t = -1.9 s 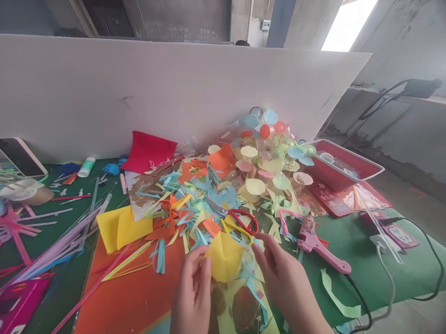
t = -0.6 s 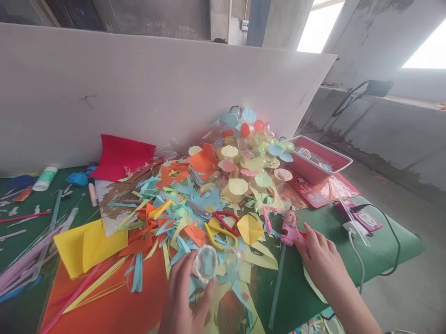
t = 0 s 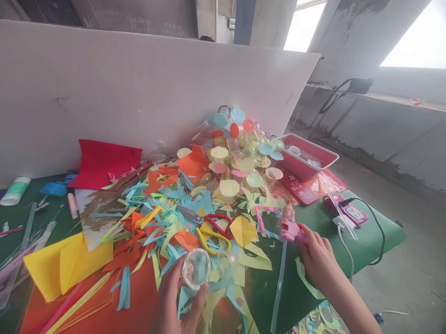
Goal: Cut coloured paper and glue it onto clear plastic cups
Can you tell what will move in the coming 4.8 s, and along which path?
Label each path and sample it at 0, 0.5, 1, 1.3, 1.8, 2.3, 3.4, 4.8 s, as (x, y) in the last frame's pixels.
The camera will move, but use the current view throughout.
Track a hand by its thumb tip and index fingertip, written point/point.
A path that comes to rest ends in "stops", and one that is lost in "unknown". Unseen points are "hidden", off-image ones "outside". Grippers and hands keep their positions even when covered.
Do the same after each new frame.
clear plastic cup: (197, 269) (208, 270) (210, 268) (211, 269) (213, 270) (212, 269) stops
pink hot glue gun: (291, 229) (315, 236) (282, 265) (277, 264) (274, 266) (273, 267) (275, 267) (262, 260)
left hand: (198, 280)/(186, 259) (208, 279)/(197, 260) (208, 277)/(196, 258) (206, 279)/(197, 261) (209, 278)/(199, 263) (208, 278)/(199, 262) (208, 280)/(198, 262) (203, 281)/(195, 265)
right hand: (299, 237)/(295, 227) (303, 242)/(291, 251) (273, 278)/(262, 282) (268, 278)/(261, 285) (265, 277)/(255, 270) (263, 277)/(250, 262) (262, 278)/(251, 267) (249, 272)/(249, 279)

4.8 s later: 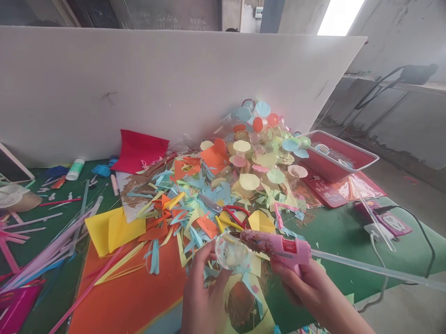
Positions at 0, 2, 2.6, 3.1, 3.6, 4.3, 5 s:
clear plastic cup: (229, 250) (215, 242) (220, 251) (221, 251) (215, 244) (204, 246) (212, 247)
pink hot glue gun: (284, 250) hidden (273, 247) (272, 247) (313, 230) (304, 226) (305, 230)
left hand: (225, 259)/(215, 246) (211, 254)/(200, 242) (221, 257)/(215, 240) (223, 257)/(217, 240) (210, 256)/(201, 244) (201, 259)/(189, 247) (209, 260)/(197, 247)

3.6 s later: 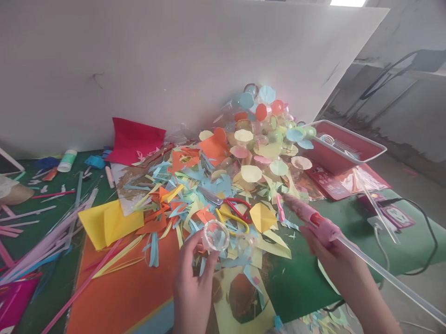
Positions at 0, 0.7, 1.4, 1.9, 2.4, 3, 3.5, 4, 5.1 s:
small yellow paper cutout: (263, 217) (263, 217) (262, 215) (267, 211) (243, 222) (228, 234) (223, 239) (222, 245) (215, 242)
clear plastic cup: (215, 238) (204, 239) (213, 240) (213, 238) (231, 249) (226, 247) (221, 252) (220, 256) (213, 253)
pink hot glue gun: (317, 224) (306, 219) (307, 223) stops
left hand: (210, 250)/(200, 237) (201, 253)/(189, 241) (209, 253)/(197, 240) (210, 251)/(196, 238) (225, 261)/(213, 243) (224, 259)/(212, 242) (222, 259)/(211, 245) (223, 261)/(211, 245) (220, 252)/(209, 242)
right hand: (302, 231)/(298, 229) (311, 230)/(314, 221) (264, 219)/(274, 215) (272, 213)/(274, 221) (255, 222)/(247, 221) (241, 242)/(229, 236) (237, 255)/(224, 244) (236, 266)/(222, 249) (229, 278)/(215, 246)

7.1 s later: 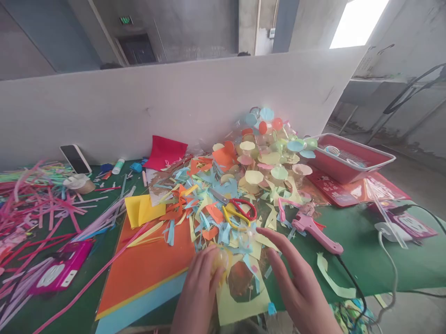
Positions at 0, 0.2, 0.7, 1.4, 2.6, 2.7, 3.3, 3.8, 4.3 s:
small yellow paper cutout: (216, 266) (217, 263) (216, 263) (210, 262) (215, 258) (212, 259) (206, 261) (194, 260) (146, 261)
clear plastic cup: (221, 259) (222, 258) (221, 258) (215, 258) (219, 255) (217, 254) (210, 257) (200, 254) (152, 255)
left hand: (216, 263)/(219, 250) (216, 260)/(219, 251) (215, 260)/(217, 251) (212, 259)/(208, 239) (217, 262)/(213, 244) (213, 262)/(210, 242) (208, 266)/(203, 241) (199, 264)/(191, 239) (147, 264)/(145, 241)
right hand: (267, 250)/(258, 232) (267, 253)/(257, 236) (266, 257)/(253, 248) (432, 333)/(404, 328) (396, 327)/(351, 305) (360, 293)/(325, 278) (381, 247)/(373, 242) (282, 242)/(275, 232) (241, 271)/(240, 277)

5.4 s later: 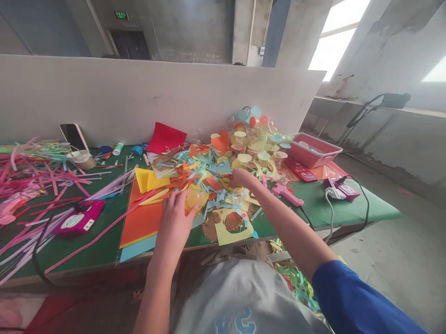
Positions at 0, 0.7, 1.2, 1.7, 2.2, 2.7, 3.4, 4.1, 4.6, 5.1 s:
small yellow paper cutout: (193, 200) (193, 196) (209, 216) (212, 218) (210, 200) (197, 196) (196, 196) (198, 194) (195, 195) (200, 195)
clear plastic cup: (196, 198) (197, 192) (212, 213) (214, 216) (211, 197) (196, 194) (195, 194) (199, 192) (195, 194) (200, 194)
scissors with red and yellow handles: (227, 179) (240, 158) (244, 172) (249, 190) (260, 184) (232, 202) (230, 206) (232, 206) (229, 206) (234, 206)
left hand: (197, 203)/(193, 190) (198, 198)/(190, 190) (212, 216)/(213, 206) (213, 220)/(215, 211) (216, 205)/(209, 192) (207, 198)/(192, 186) (208, 197)/(192, 188) (207, 199)/(197, 182) stops
right hand: (228, 182)/(231, 179) (233, 169)/(241, 172) unknown

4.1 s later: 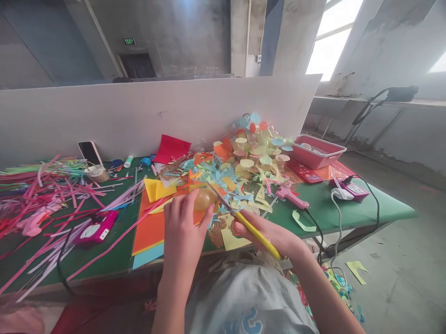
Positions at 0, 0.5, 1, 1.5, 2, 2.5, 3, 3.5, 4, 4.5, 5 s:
small yellow paper cutout: (202, 201) (200, 202) (204, 201) (202, 196) (204, 195) (205, 194) (205, 194) (203, 192) (201, 194) (199, 192) (199, 190)
left hand: (211, 205)/(201, 190) (208, 206)/(200, 191) (209, 208)/(201, 188) (204, 208)/(201, 190) (204, 208)/(205, 191) (205, 210)/(209, 190) (201, 209)/(207, 190) (198, 210)/(211, 194) (207, 208)/(208, 191) (198, 209)/(204, 192) (197, 209)/(207, 194)

